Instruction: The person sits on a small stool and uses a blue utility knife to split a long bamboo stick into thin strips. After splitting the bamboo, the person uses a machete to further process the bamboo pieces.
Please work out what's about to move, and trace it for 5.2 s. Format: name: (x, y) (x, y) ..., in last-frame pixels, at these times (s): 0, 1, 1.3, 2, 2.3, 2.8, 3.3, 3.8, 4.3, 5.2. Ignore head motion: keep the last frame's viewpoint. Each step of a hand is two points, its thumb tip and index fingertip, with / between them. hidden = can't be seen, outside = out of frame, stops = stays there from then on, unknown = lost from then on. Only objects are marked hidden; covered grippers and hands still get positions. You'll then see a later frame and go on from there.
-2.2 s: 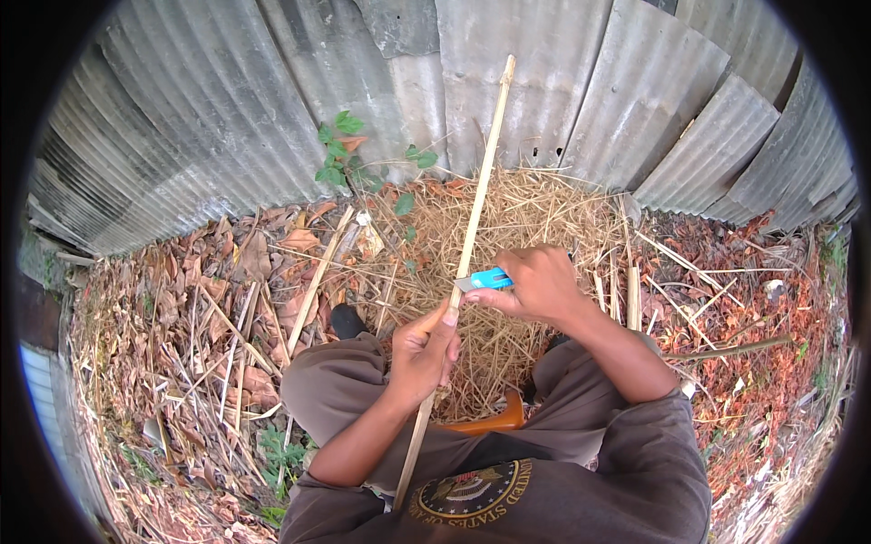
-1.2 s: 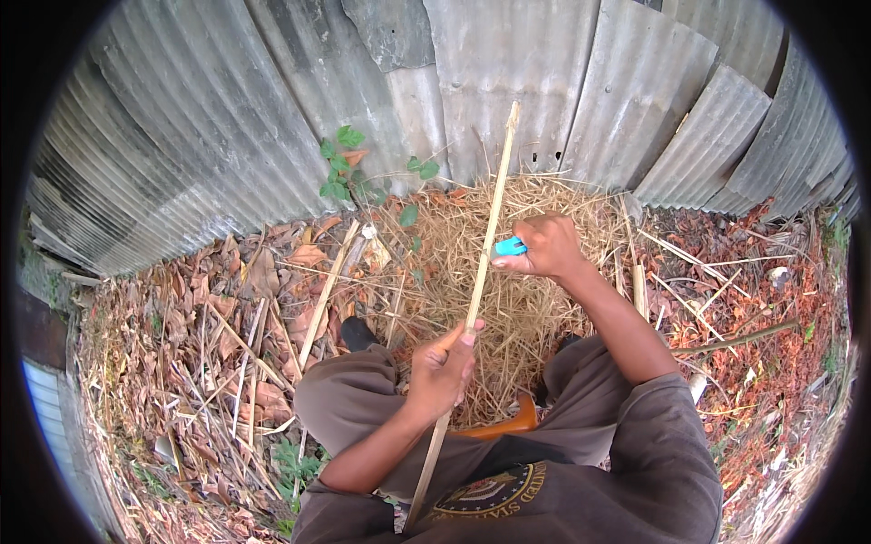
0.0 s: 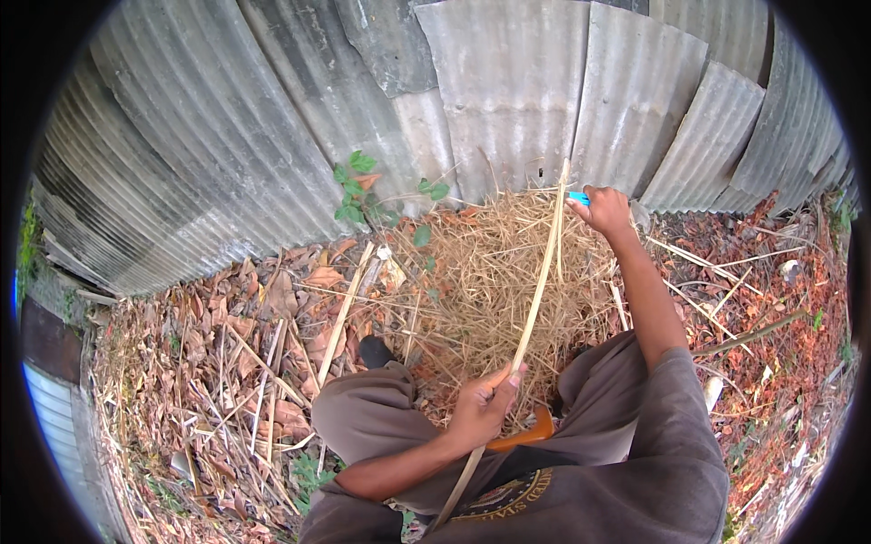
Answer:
long bamboo strip: (525, 340) (521, 336) (513, 331) (521, 334) (523, 333) (520, 368) (478, 305) (477, 303) (481, 318) (521, 352)
blue utility knife: (580, 199) (577, 194) (568, 207) (593, 185) (596, 193) (674, 184) (595, 192) (503, 308) (506, 284) (583, 199)
thin bamboo sliver: hidden hidden (612, 145) (606, 137) (606, 156) (694, 165) hidden hidden hidden hidden
left hand: (516, 378)/(526, 364) (509, 382)/(518, 369) (503, 375)/(513, 361) (506, 379)/(517, 368) (507, 378)/(519, 366) (513, 394)/(523, 382) (477, 350)/(483, 335) (475, 346)/(481, 330) (484, 353)/(487, 338) (507, 400)/(508, 383)
right hand: (566, 202)/(589, 199) (564, 198)/(587, 193) (561, 181)/(573, 215) (577, 174)/(572, 185) (585, 174)/(582, 184) (663, 165)/(657, 170) (580, 201)/(600, 207) (488, 332)/(520, 299) (489, 306)/(529, 278) (566, 197)/(592, 205)

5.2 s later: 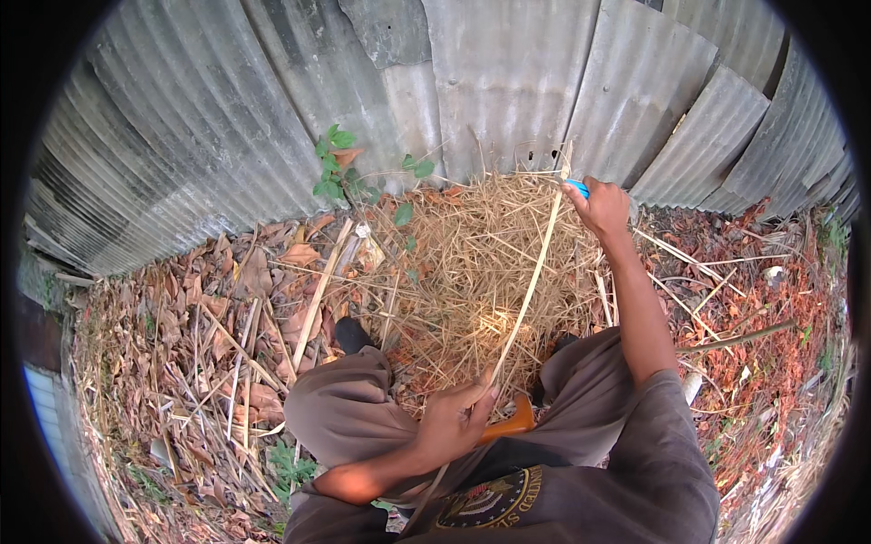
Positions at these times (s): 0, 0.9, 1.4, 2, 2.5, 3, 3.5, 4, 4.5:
long bamboo strip: (509, 345) (478, 341) (500, 341) (479, 331) (473, 269) (474, 286) (478, 300) stops
blue utility knife: (578, 188) (590, 201) (590, 175) (596, 199) (530, 220) (503, 269) (520, 222) (501, 263) (512, 248)
left hand: (493, 395)/(495, 377) (464, 380)/(469, 375) (484, 383)/(488, 370) (469, 373)/(478, 357) (476, 303)/(468, 275) (477, 318)/(470, 290) (475, 336)/(468, 307) (468, 335)/(465, 310) (473, 335)/(474, 302)
right hand: (562, 184)/(587, 195) (591, 168)/(582, 209) (566, 163)/(564, 173) (589, 202)/(607, 201) (509, 230)/(535, 232) (482, 293)/(526, 266) (493, 242)/(538, 237) (481, 289)/(526, 261) (492, 270)/(533, 240)

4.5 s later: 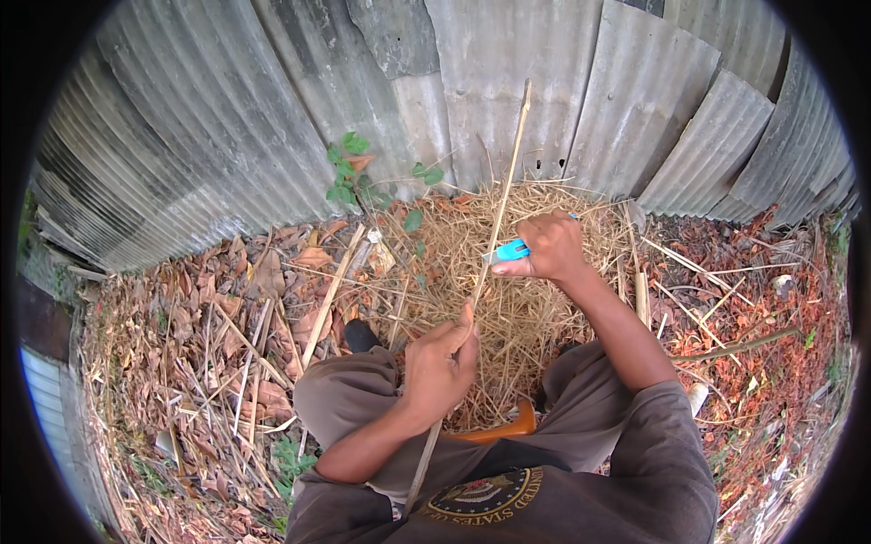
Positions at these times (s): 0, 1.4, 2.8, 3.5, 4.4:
long bamboo strip: (475, 299) (477, 325) (454, 303) (463, 315) (511, 329)
blue utility knife: (512, 252) (611, 179) (489, 283) (500, 262) (602, 181)
left hand: (471, 334)/(472, 303) (469, 351)/(473, 332) (442, 317)/(461, 301) (454, 331)/(474, 315) (487, 363)/(503, 349)
right hand: (491, 273)/(533, 245) (597, 166)/(602, 185) (473, 301)/(508, 284) (481, 274)/(519, 264) (586, 180)/(609, 189)

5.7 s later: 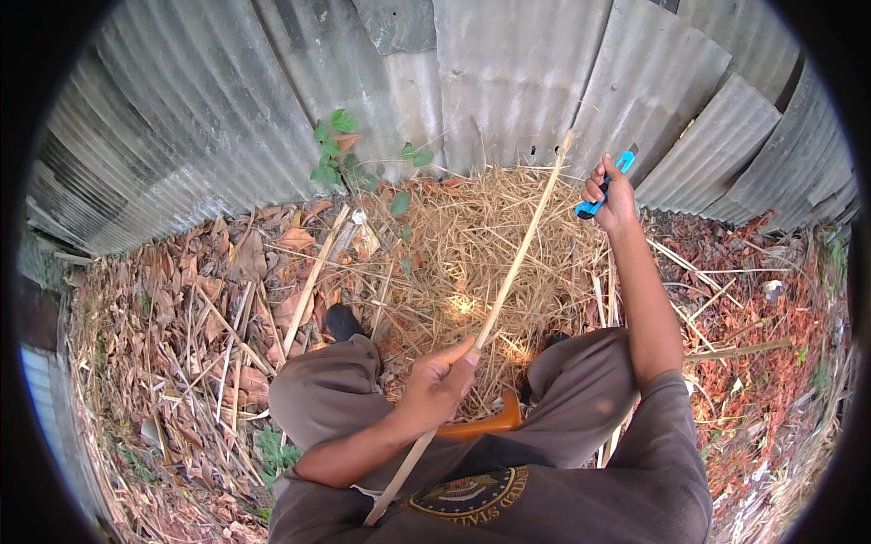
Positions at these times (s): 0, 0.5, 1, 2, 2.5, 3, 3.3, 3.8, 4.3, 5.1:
long bamboo strip: (489, 325) (448, 298) (445, 299) (477, 312) (508, 331) (518, 330) (510, 321) (518, 334) (526, 346) (453, 311)
blue utility knife: (607, 182) (527, 214) (475, 291) (536, 203) (595, 178) (612, 179) (602, 191) (629, 181) (651, 183) (647, 218)
left hand: (472, 355)/(485, 345) (446, 326)/(447, 302) (435, 319)/(447, 299) (468, 348)/(482, 345) (486, 380)/(498, 358) (503, 363)/(513, 351) (496, 362)/(505, 350) (501, 370)/(512, 350) (512, 372)/(520, 352) (443, 374)/(451, 354)
right hand: (604, 153)/(598, 171) (507, 222)/(535, 226) (457, 307)/(498, 289) (516, 211)/(551, 208) (581, 174)/(602, 181) (593, 164)/(605, 182) (603, 156)/(593, 188) (629, 151)/(617, 169) (646, 155)/(640, 172) (645, 222)/(655, 231)

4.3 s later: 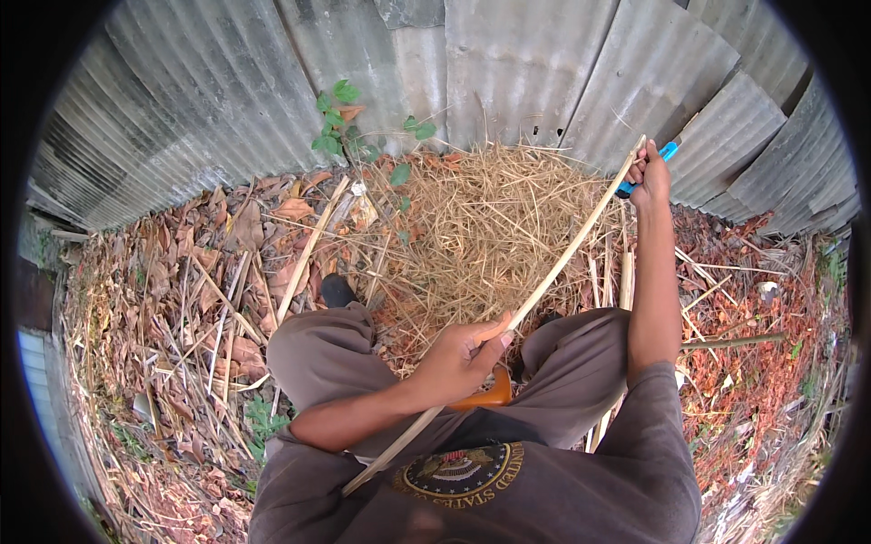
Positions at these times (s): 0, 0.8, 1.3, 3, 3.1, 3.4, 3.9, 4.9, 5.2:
long bamboo strip: (520, 317) (448, 276) (431, 248) (453, 256) (451, 257) (448, 261) (454, 272) (506, 303) (503, 293)
blue utility knife: (652, 166) (646, 203) (513, 194) (498, 226) (491, 236) (482, 238) (504, 207) (589, 157) (592, 156)
left hand: (505, 340)/(514, 321) (435, 339)/(445, 319) (432, 278)/(432, 256) (443, 304)/(449, 283) (440, 301)/(445, 277) (438, 298)/(445, 275) (446, 304)/(458, 298) (485, 351)/(498, 347) (484, 336)/(490, 348)
right hand: (648, 139)/(641, 154) (644, 207)/(653, 217) (491, 200)/(526, 205) (482, 233)/(525, 225) (470, 254)/(514, 238) (460, 261)/(508, 241) (480, 229)/(525, 209) (573, 153)/(597, 162) (574, 137)/(581, 172)

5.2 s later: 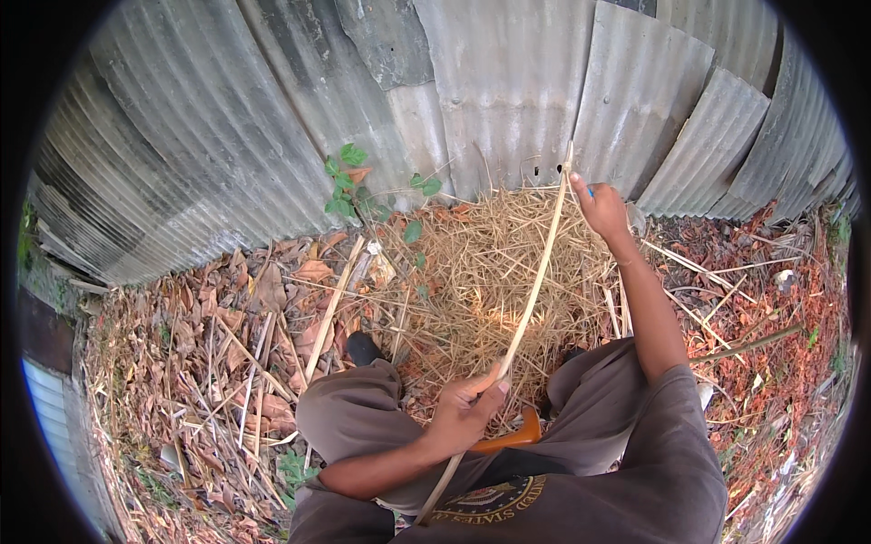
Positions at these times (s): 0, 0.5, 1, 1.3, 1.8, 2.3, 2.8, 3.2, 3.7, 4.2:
long bamboo strip: (517, 340) (486, 338) (463, 323) (476, 332) (488, 333) (496, 349) (460, 313) (471, 321) (466, 323) (481, 333)
blue utility knife: (591, 192) (568, 219) (494, 302) (514, 256) (526, 235) (577, 206) (488, 318) (503, 270) (499, 283) (525, 251)
left hand: (503, 382)/(510, 392) (479, 370)/(488, 366) (466, 354)/(469, 335) (473, 370)/(475, 348) (483, 382)/(486, 355) (488, 382)/(495, 360) (455, 348)/(462, 327) (464, 355)/(477, 334) (461, 358)/(473, 340) (471, 376)/(484, 360)
right hand: (571, 177)/(583, 208) (543, 209)/(572, 240) (476, 322)/(519, 299) (492, 271)/(532, 263) (509, 243)/(545, 234) (574, 169)/(581, 217) (472, 344)/(511, 315) (483, 285)/(525, 275) (478, 307)/(522, 287) (510, 243)/(544, 247)

